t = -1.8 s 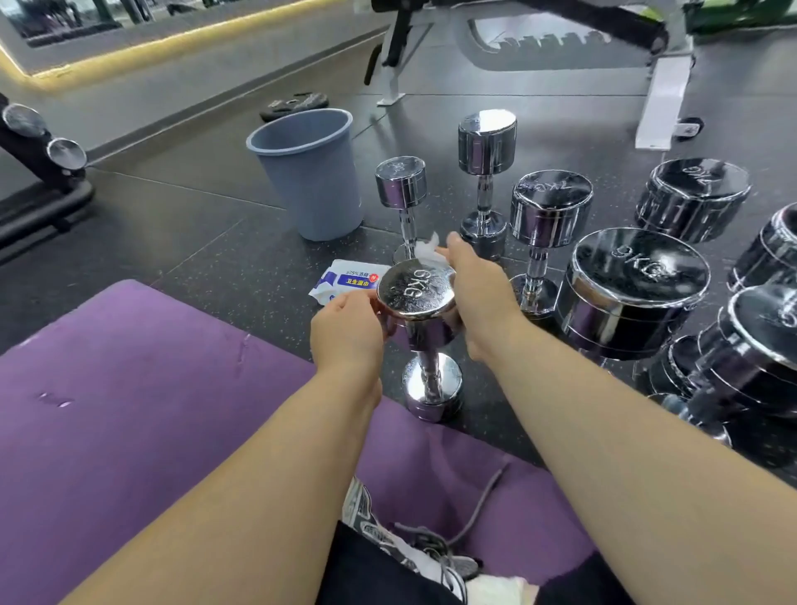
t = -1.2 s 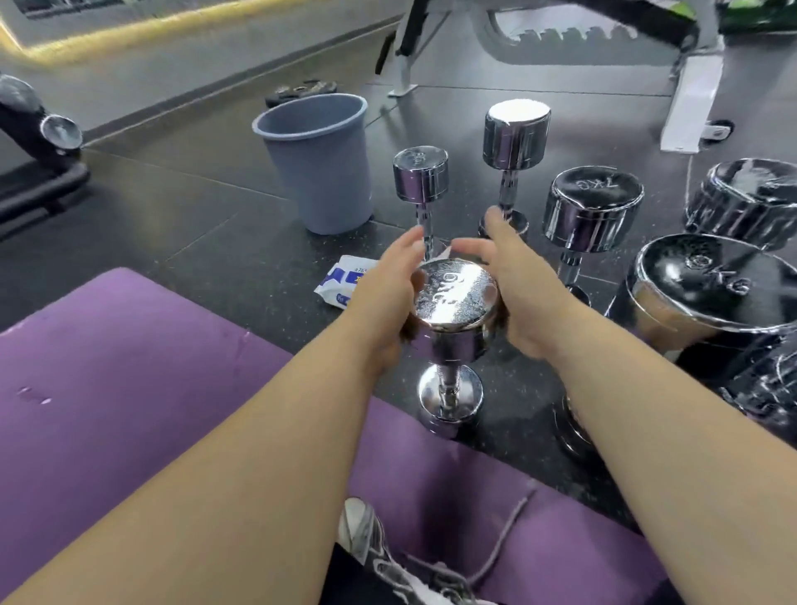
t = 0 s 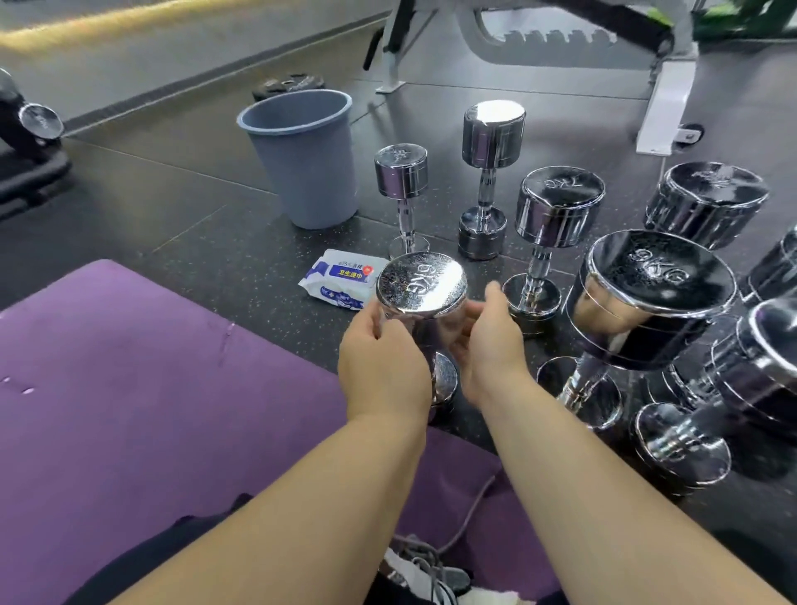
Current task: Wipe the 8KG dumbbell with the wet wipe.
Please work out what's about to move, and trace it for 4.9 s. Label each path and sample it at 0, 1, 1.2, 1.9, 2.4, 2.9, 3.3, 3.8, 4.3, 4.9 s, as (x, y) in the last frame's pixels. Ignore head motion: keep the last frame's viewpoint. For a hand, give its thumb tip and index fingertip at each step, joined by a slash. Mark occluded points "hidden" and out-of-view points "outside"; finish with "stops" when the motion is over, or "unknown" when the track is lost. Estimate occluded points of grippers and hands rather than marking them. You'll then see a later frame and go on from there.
white wet wipe: hidden hidden hidden (428, 374) (419, 328) (331, 339) (302, 330) (301, 330) (341, 384) (312, 344)
6KG chrome dumbbell: (426, 328) (422, 339) (417, 336) (420, 332) (407, 327) (318, 341) (300, 349) (304, 346) (312, 357) (329, 345)
left hand: (388, 319)/(397, 291) (390, 317)/(404, 310) (388, 319)/(407, 312) (411, 377)/(428, 360) (423, 315)/(425, 320) (325, 338)/(333, 333) (256, 325)/(271, 326) (264, 323)/(272, 307) (313, 372)/(328, 360) (352, 356)/(361, 357)
right hand: (483, 284)/(444, 302) (438, 339)/(433, 327) (438, 357)/(410, 350) (442, 369)/(420, 369) (410, 328)/(395, 317) (342, 339)/(343, 340) (319, 332)/(323, 329) (307, 333)/(306, 332) (339, 339)/(339, 336) (400, 323)/(392, 331)

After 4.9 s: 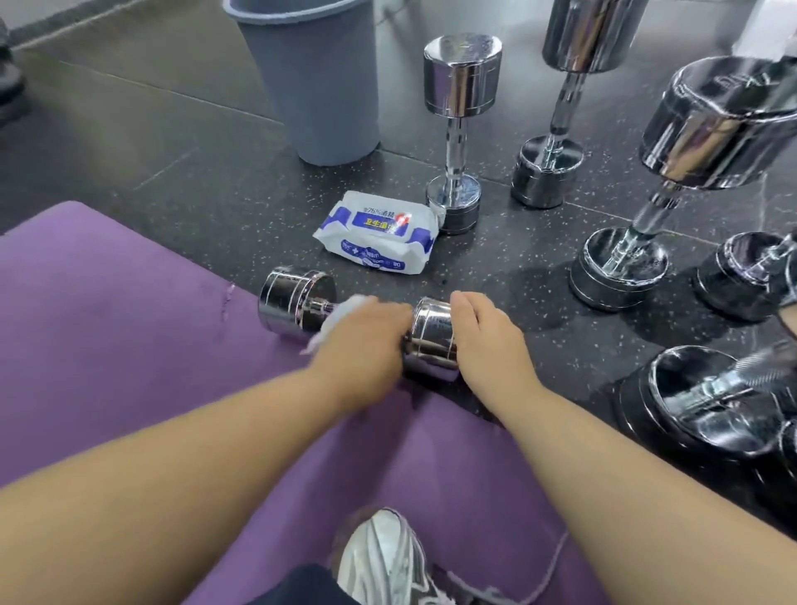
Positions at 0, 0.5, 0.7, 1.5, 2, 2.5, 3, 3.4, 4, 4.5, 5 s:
white wet wipe: (339, 319) (410, 305) (451, 317) (448, 303) (436, 297) (486, 333) (556, 258) (624, 161) (661, 205) (648, 214) (673, 171)
6KG chrome dumbbell: (361, 321) (366, 313) (368, 311) (377, 274) (382, 271) (362, 316) (448, 294) (533, 274) (556, 311) (557, 300) (555, 304)
left hand: (391, 336)/(403, 338) (401, 293)/(422, 271) (459, 282)/(448, 255) (402, 293)/(425, 250) (406, 284)/(416, 256) (413, 331)/(413, 323) (481, 314)/(488, 302) (534, 326)/(548, 300) (512, 200)/(510, 195) (530, 190)/(536, 202) (480, 174)/(531, 196)
right hand: (458, 294)/(442, 302) (470, 277)/(465, 279) (437, 297)/(428, 273) (461, 312)/(443, 298) (448, 306)/(427, 291) (474, 327)/(467, 337) (532, 271)/(524, 264) (578, 187)/(554, 182) (603, 219)/(560, 212) (586, 243)/(554, 233) (660, 192)/(629, 228)

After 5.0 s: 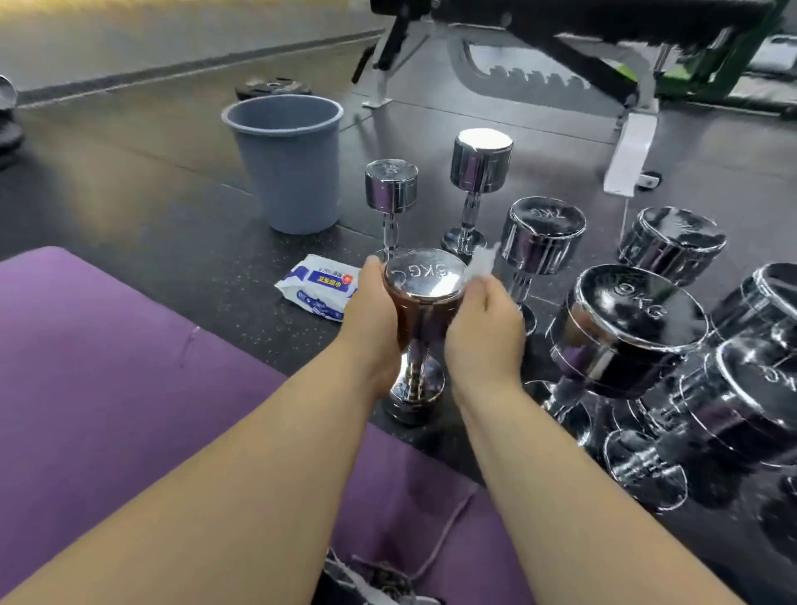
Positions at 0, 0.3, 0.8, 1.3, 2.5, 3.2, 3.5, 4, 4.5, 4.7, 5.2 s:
white wet wipe: (481, 263) (388, 258) (426, 239) (381, 267) (482, 314) (397, 320) (386, 315) hidden hidden hidden (431, 259)
6KG chrome dumbbell: (421, 337) (414, 337) (419, 337) (415, 340) (420, 338) (419, 346) (419, 346) (429, 335) (468, 341) (472, 340) (474, 363)
left hand: (381, 256)/(422, 271) (365, 261)/(428, 268) (363, 259)/(429, 268) (358, 262)/(421, 271) (360, 256)/(416, 269) (390, 329)/(395, 299) (368, 295)/(383, 296) (396, 262)/(416, 281) (463, 274)/(481, 275) (465, 275)/(489, 277) (448, 261)/(426, 247)
right hand: (478, 274)/(459, 293) (406, 275)/(397, 274) (441, 262)/(435, 262) (400, 303)/(390, 270) (460, 327)/(464, 317) (403, 335)/(391, 324) (454, 325)/(473, 309) (463, 285)/(440, 309) (497, 319)/(469, 325) (499, 317)/(471, 325) (472, 283)/(468, 276)

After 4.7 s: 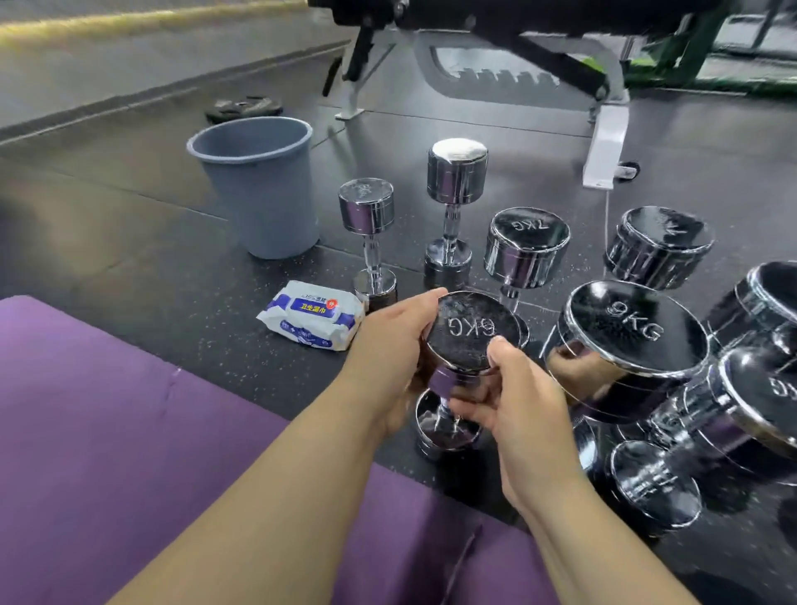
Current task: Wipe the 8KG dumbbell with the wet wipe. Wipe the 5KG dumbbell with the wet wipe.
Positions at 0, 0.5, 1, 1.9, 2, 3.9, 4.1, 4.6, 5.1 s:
white wet wipe: hidden (407, 298) (401, 131) (359, 174) (342, 180) (350, 236) (355, 236) (366, 235) (338, 186)
6KG chrome dumbbell: (461, 374) (465, 400) (465, 400) hidden hidden hidden hidden hidden hidden
5KG chrome dumbbell: (371, 241) (371, 241) (371, 241) (351, 226) (350, 228) (359, 223) stops
left hand: (448, 302)/(473, 302) (425, 299)/(401, 284) (379, 145)/(362, 106) (354, 190)/(365, 187) (349, 194)/(355, 192) (354, 164)/(370, 170) (345, 173)/(362, 174) (358, 239)/(345, 215) (341, 194)/(341, 176)
right hand: (488, 344)/(460, 353) (452, 326)/(449, 313) (396, 156)/(390, 149) (359, 185)/(360, 183) (344, 193)/(345, 181) (372, 197)/(368, 204) (395, 170)/(394, 191) (396, 202)/(355, 206) (403, 192)/(392, 194)

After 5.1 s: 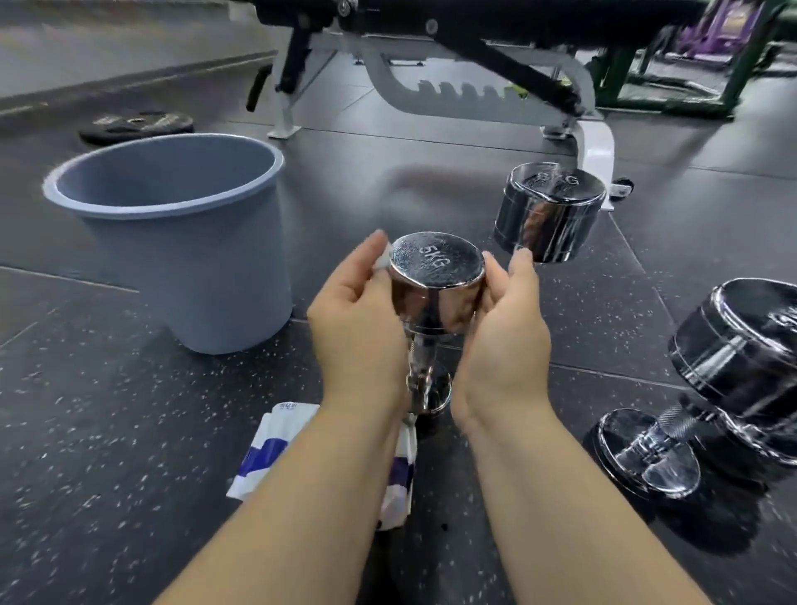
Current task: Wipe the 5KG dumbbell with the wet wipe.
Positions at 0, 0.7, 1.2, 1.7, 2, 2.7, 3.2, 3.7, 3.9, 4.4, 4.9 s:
white wet wipe: (384, 256) (427, 318) (437, 358) (437, 364) (402, 382) (392, 382) (422, 359) (446, 357) (448, 386) (429, 439) (428, 427)
left hand: (389, 268)/(389, 237) (421, 312)/(417, 317) (379, 241)/(422, 264) (386, 302)/(424, 305) (384, 354)/(412, 346) (346, 423)/(355, 420) (401, 393)/(421, 377) (402, 417)/(419, 386) (392, 418)/(414, 385) (424, 442)/(405, 425) (368, 412)/(376, 426)
right hand: (508, 260)/(464, 257) (446, 328)/(451, 315) (482, 250)/(438, 257) (452, 318)/(429, 302) (406, 370)/(401, 347) (406, 377)/(408, 357) (452, 381)/(432, 355) (450, 401)/(433, 370) (436, 452)/(436, 381) (413, 447)/(394, 425) (453, 426)/(433, 447)

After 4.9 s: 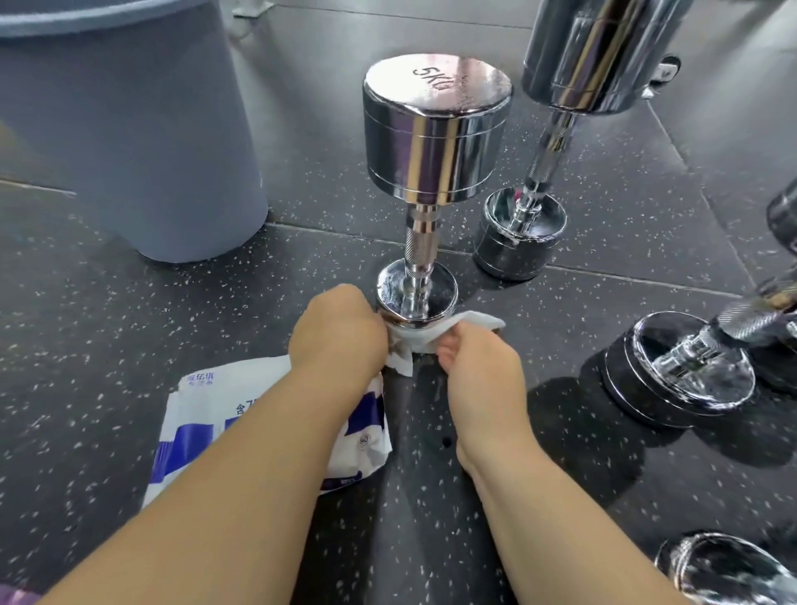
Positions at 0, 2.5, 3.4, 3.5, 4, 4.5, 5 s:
white wet wipe: (430, 336) (311, 321) (464, 305) (463, 301) (433, 341) (439, 549) (584, 488)
5KG chrome dumbbell: (425, 210) (319, 220) stops
8KG chrome dumbbell: (559, 129) (559, 129) (561, 140) (560, 137) (567, 245) (623, 408) (649, 409)
left hand: (359, 321)/(369, 336) (275, 308)/(287, 300) (425, 254)/(449, 271) (420, 252)/(446, 264) (372, 279)/(403, 276) (442, 445)/(449, 472) (500, 461)/(525, 491)
right hand: (460, 334)/(436, 357) (286, 220)/(295, 221) (512, 143)/(538, 146) (533, 127)/(533, 144) (533, 227)/(583, 196) (545, 413)/(573, 378) (661, 541)/(688, 546)

